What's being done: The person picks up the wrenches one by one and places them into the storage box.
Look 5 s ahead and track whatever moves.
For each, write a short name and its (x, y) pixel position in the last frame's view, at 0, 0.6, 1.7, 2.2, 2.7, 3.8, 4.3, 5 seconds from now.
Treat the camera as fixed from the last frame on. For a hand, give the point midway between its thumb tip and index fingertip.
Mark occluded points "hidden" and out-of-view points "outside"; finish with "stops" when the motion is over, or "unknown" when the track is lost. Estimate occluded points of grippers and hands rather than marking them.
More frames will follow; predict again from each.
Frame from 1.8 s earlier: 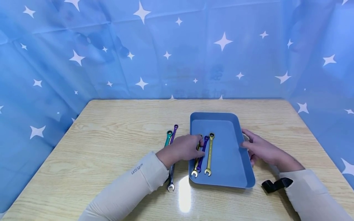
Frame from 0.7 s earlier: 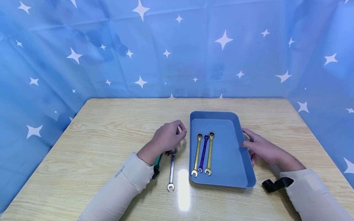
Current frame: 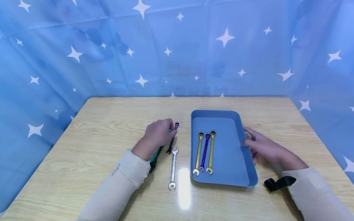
purple ratchet wrench: (173, 138) (173, 138) (173, 140) (172, 140) (170, 138) (175, 133) (177, 131) (181, 129)
left hand: (179, 133) (176, 142) (174, 144) (174, 144) (174, 140) (181, 132) (183, 128) (187, 127)

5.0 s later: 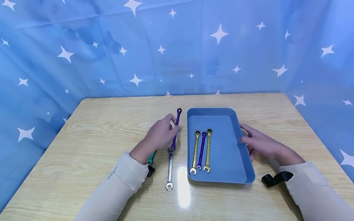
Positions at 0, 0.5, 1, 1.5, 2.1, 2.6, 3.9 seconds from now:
purple ratchet wrench: (176, 128) (180, 130) (186, 131) (198, 135) (210, 141) (213, 145) (213, 152)
left hand: (182, 126) (186, 127) (192, 128) (204, 134) (215, 139) (218, 146) (215, 153)

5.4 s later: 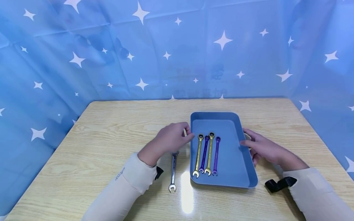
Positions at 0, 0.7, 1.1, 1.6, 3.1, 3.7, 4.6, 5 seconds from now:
left hand: (196, 137) (178, 136) (168, 141) (166, 144) (168, 148) (170, 150) (171, 152) (172, 154)

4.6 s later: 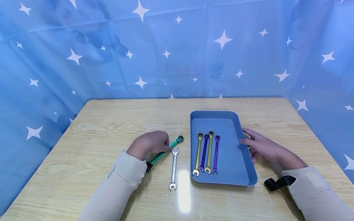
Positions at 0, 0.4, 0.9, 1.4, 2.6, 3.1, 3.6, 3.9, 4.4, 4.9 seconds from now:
green ratchet wrench: (165, 152) (165, 153) (165, 153) (166, 151) (170, 140) (172, 134) (175, 129) (176, 126) stops
left hand: (172, 151) (172, 153) (171, 152) (173, 152) (178, 138) (180, 133) (182, 126) (183, 124) (183, 122) (184, 120)

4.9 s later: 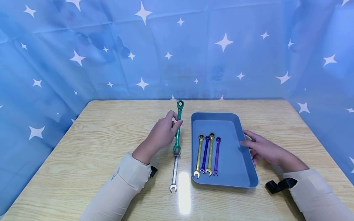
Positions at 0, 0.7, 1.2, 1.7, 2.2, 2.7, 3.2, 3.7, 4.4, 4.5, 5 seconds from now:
green ratchet wrench: (179, 127) (189, 132) (202, 136) (215, 143) (221, 150) (224, 153) (224, 157) (224, 159) stops
left hand: (185, 122) (195, 127) (209, 132) (221, 140) (227, 147) (230, 153) (228, 156) (228, 159) (227, 158) (228, 158) (218, 149)

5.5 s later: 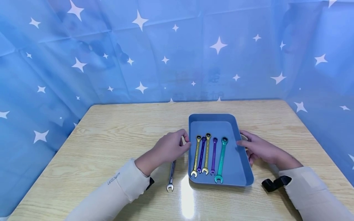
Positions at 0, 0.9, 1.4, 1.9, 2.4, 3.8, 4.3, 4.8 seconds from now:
silver open-end wrench: (173, 171) (173, 171) (173, 171) (172, 170) (170, 169) (166, 166) (166, 165) (169, 159)
left hand: (194, 144) (178, 162) (175, 165) (176, 164) (177, 166) (173, 166) (172, 163) (177, 157)

